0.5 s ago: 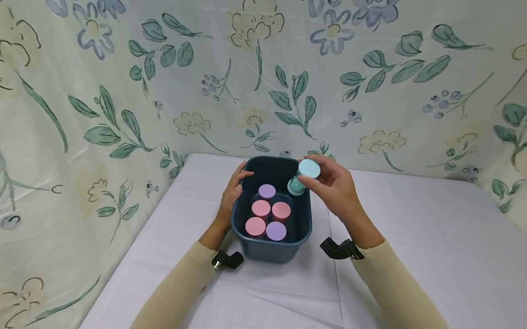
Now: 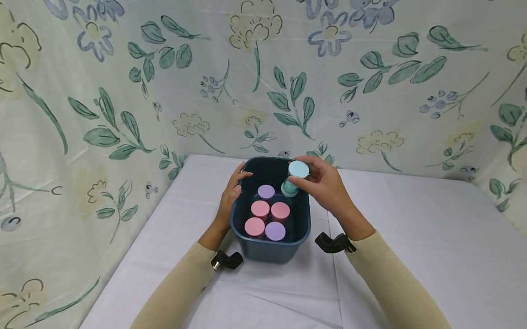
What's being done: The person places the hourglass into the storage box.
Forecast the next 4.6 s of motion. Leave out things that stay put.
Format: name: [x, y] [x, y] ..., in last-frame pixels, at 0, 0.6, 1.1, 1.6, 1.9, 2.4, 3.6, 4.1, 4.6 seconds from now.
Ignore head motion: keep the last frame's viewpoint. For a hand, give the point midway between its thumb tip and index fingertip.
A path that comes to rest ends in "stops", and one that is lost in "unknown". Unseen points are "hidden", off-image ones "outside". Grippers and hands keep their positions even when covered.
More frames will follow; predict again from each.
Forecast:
teal hourglass: [295, 178] [290, 181] [286, 185] [284, 188] [284, 189] [283, 190] [283, 194] stops
right hand: [298, 170] [290, 172] [286, 178] [284, 182] [283, 183] [282, 185] [282, 192] stops

